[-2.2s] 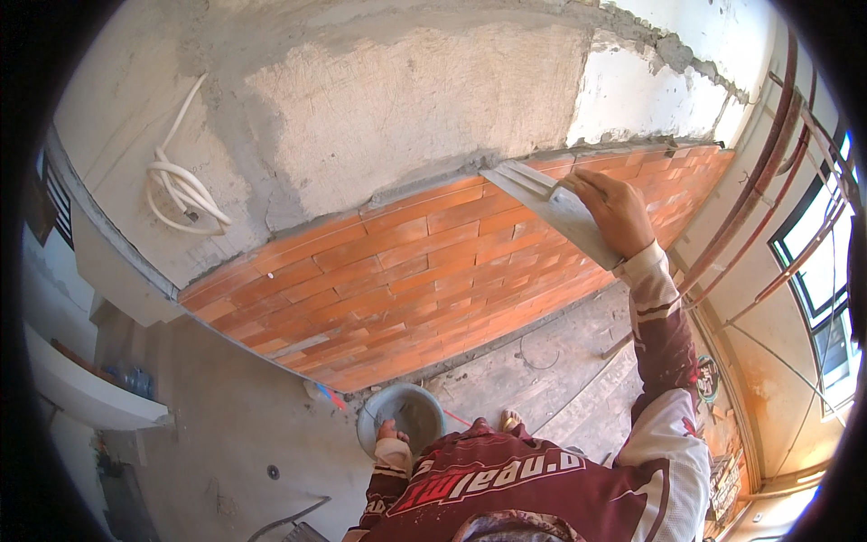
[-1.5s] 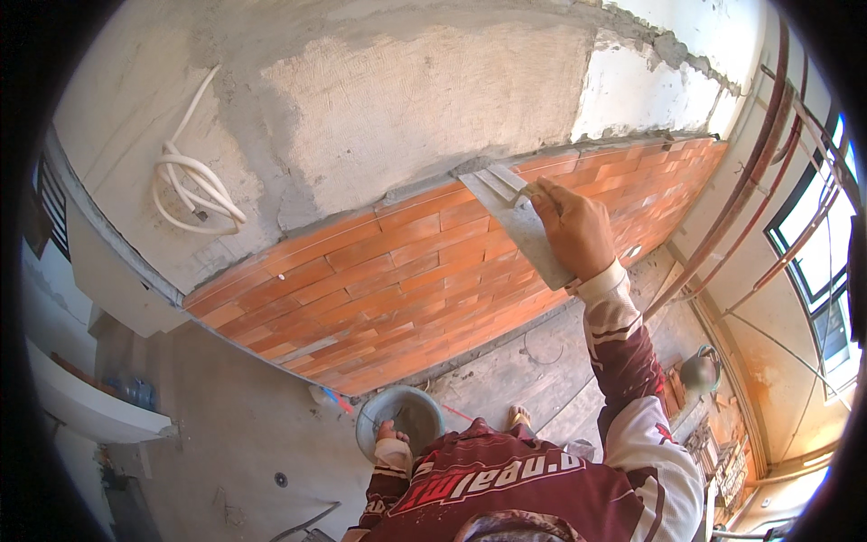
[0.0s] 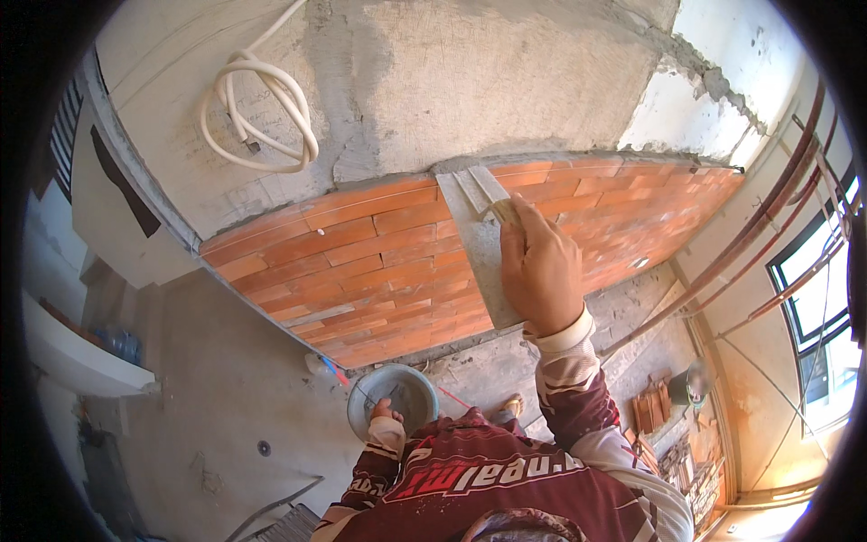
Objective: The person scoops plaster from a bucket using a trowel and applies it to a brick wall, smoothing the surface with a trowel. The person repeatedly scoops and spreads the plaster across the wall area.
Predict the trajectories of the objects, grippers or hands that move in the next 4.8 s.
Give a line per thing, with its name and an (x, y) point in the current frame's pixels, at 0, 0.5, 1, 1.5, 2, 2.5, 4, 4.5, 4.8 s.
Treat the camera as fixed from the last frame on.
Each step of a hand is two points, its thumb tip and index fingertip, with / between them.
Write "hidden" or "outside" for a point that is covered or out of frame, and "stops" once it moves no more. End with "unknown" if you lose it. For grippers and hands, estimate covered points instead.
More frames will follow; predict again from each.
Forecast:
rectangular plastering trowel: (485, 241) (494, 219) (471, 113) (449, 88) (461, 87) (510, 150) (529, 204) (526, 200) (549, 193)
gray plaster bucket: (392, 405) (390, 409) (391, 411) (390, 415) (391, 414) (388, 414) (430, 412) stops
left hand: (384, 398)/(387, 408) (384, 401)/(387, 408) (384, 403)/(388, 412) (380, 406)/(384, 411) (378, 407)/(381, 411) (377, 408)/(386, 416) (417, 410)/(427, 416) (417, 411)/(428, 423) (416, 412)/(423, 424)
right hand: (518, 226)/(521, 200) (509, 183)/(500, 172) (459, 59)/(447, 60) (434, 32)/(426, 37) (442, 32)/(431, 38) (589, 118)/(565, 116) (583, 187)/(567, 176) (574, 181)/(559, 170) (601, 177)/(586, 165)

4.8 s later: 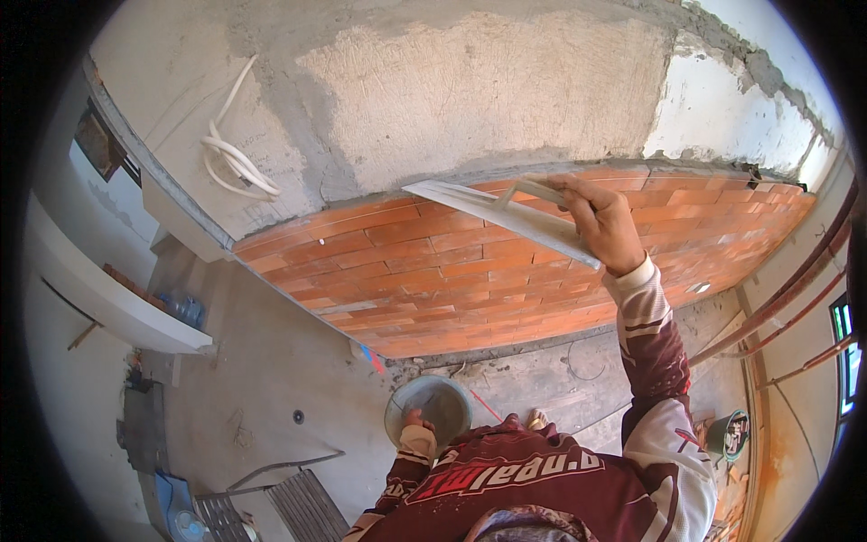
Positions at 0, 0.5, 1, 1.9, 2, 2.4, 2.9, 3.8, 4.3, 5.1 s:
rectangular plastering trowel: (507, 215) (584, 208) (652, 201) (668, 165) (677, 180) (682, 218) (618, 217) (422, 239) (370, 252) (510, 244)
gray plaster bucket: (428, 415) (432, 414) (437, 412) (436, 410) (437, 410) (432, 407) (421, 393) (407, 398) (405, 400) (400, 401)
left hand: (418, 410)/(420, 423) (421, 407)/(426, 421) (424, 405)/(427, 412) (424, 403)/(427, 408) (426, 402)/(428, 408) (418, 398)/(421, 406) (414, 387)/(416, 392) (401, 389)/(404, 396) (402, 394)/(404, 398) (395, 393)/(398, 400)
right hand: (575, 195)/(559, 181) (651, 197)/(637, 184) (709, 200)/(697, 190) (719, 139)/(706, 138) (728, 160)/(716, 152) (703, 223)/(709, 205) (625, 221)/(632, 196) (409, 262)/(417, 232) (346, 299)/(343, 263) (536, 267)/(554, 240)

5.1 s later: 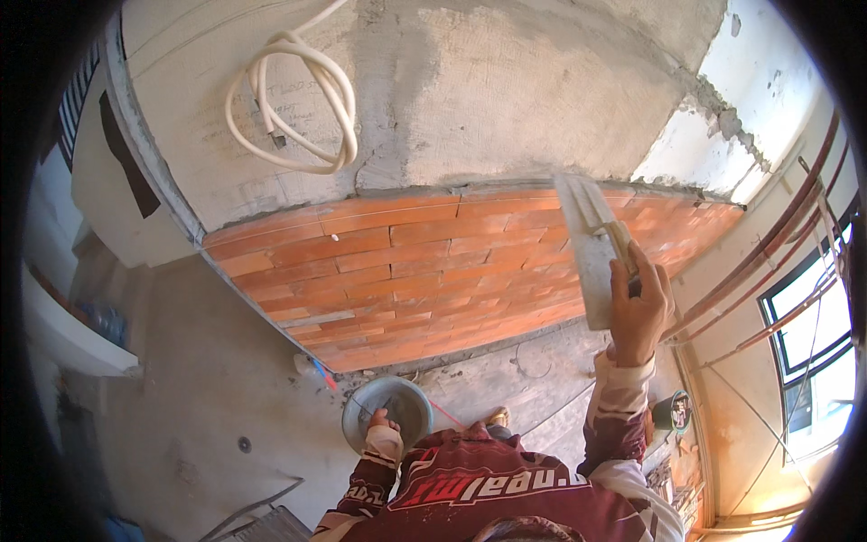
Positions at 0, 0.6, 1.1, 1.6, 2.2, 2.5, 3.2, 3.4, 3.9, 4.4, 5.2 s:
rectangular plastering trowel: (596, 247) (619, 239) (531, 260) (549, 253) (518, 267) (483, 304) (430, 407) (434, 411) (468, 413) (502, 362) (538, 189)
gray plaster bucket: (386, 417) (388, 418) (389, 414) (389, 416) (389, 419) (386, 420) (399, 424) (408, 425) (430, 429) (424, 428) (399, 435)
left hand: (380, 409)/(384, 416) (377, 409)/(378, 414) (379, 407)/(382, 414) (379, 409)/(383, 417) (381, 412)/(382, 418) (383, 413)/(385, 417) (422, 428)/(419, 432) (434, 428)/(431, 432) (437, 434)/(434, 434) (420, 427)/(421, 430) (390, 430)/(393, 433)
right hand: (621, 265)/(636, 245) (627, 250)/(636, 233) (527, 297)/(542, 271) (573, 289)/(588, 266) (530, 306)/(542, 280) (532, 338)/(539, 309) (427, 414)/(426, 402) (436, 419)/(429, 407) (493, 407)/(484, 392) (540, 353)/(534, 336) (592, 167)/(579, 171)

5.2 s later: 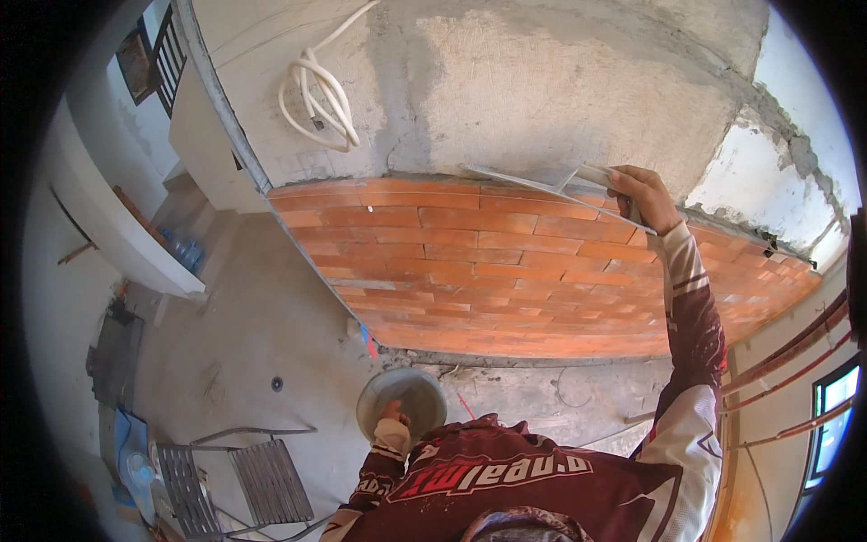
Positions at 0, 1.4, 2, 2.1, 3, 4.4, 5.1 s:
rectangular plastering trowel: (558, 191) (559, 179) (504, 208) (505, 208) (471, 373) (462, 406) (465, 402)
left hand: (395, 402)/(398, 406) (391, 407)/(395, 415) (389, 406)/(394, 414) (390, 407)/(395, 414) (399, 411)/(402, 411) (412, 407)/(410, 410) (408, 405)/(404, 410)
right hand: (616, 173)/(608, 179) (614, 161)/(604, 173) (562, 188)/(557, 191) (564, 188)/(559, 192) (496, 356)/(495, 344) (486, 408)/(485, 392) (491, 409)/(492, 392)

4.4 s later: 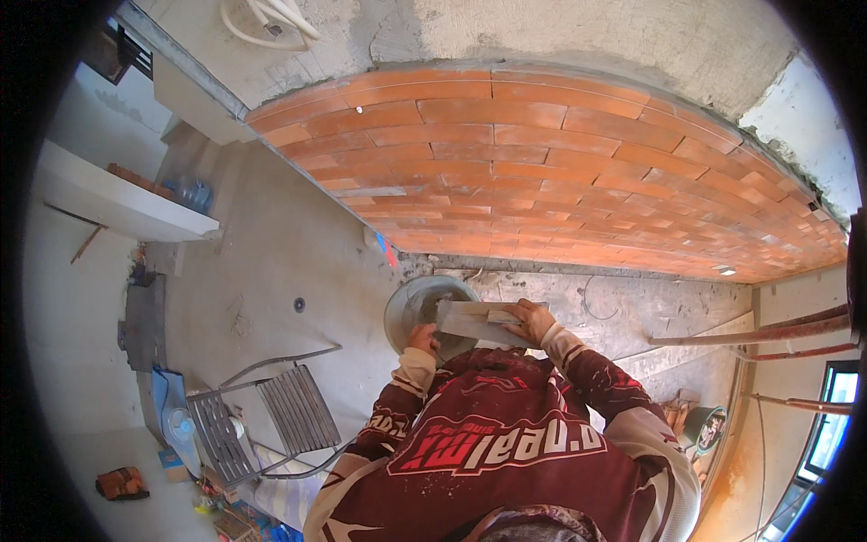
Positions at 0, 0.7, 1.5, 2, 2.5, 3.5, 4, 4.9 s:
rectangular plastering trowel: (482, 322) (485, 320) (591, 116) (596, 83) (602, 78) (615, 77) (617, 148) (531, 142)
gray plaster bucket: (432, 318) (429, 320) (428, 322) (423, 326) (419, 326) (422, 325) (417, 324) (398, 320)
left hand: (430, 322)/(428, 326) (425, 321)/(422, 326) (421, 319)/(421, 322) (416, 323)/(418, 325) (412, 323)/(414, 327) (413, 322)/(416, 325) (409, 321)/(412, 325) (385, 316)/(386, 322)
right hand: (508, 325)/(507, 308) (513, 328)/(514, 309) (667, 118)/(661, 109) (661, 67)/(652, 80) (664, 60)/(657, 80) (687, 68)/(676, 84) (683, 164)/(699, 146) (573, 150)/(603, 132)

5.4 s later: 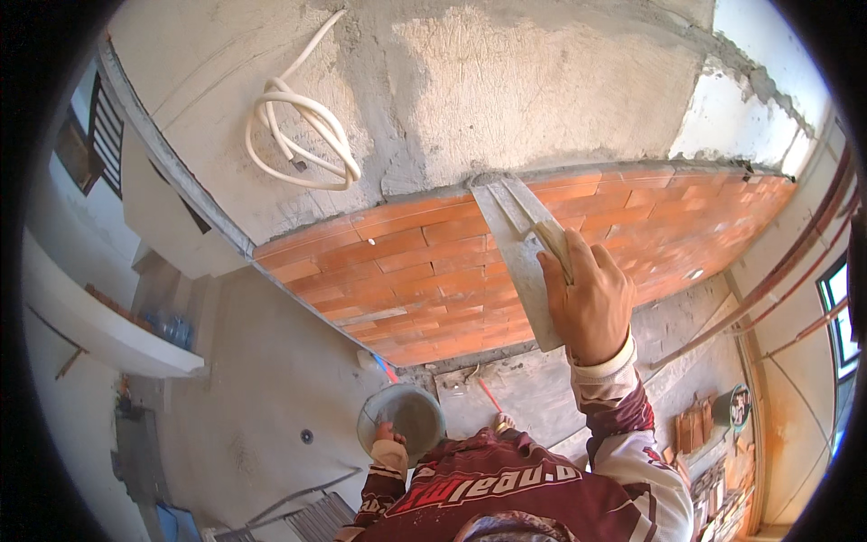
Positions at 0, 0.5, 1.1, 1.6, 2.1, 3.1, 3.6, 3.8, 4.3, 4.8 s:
rectangular plastering trowel: (526, 255) (451, 271) (390, 287) (324, 261) (330, 205) (343, 239) (398, 249) (457, 241) (509, 243) (579, 227)
gray plaster bucket: (401, 423) (373, 414) (355, 418) (355, 419) (356, 422) (354, 420) (369, 418) (374, 417) (379, 415) (384, 412)
left hand: (386, 422)/(390, 427) (367, 412)/(367, 417) (347, 412)/(348, 417) (347, 413)/(348, 418) (346, 414)/(348, 419) (346, 414)/(348, 418) (358, 413)/(361, 417) (361, 412)/(363, 417) (368, 409)/(371, 415) (373, 407)/(375, 409)
right hand: (556, 257)/(567, 232) (487, 268)/(506, 247) (415, 284)/(438, 266) (327, 225)/(342, 222) (303, 146)/(334, 137) (348, 195)/(375, 185) (449, 232)/(460, 220) (510, 223)/(518, 210) (576, 227)/(579, 214) (634, 225)/(640, 214)

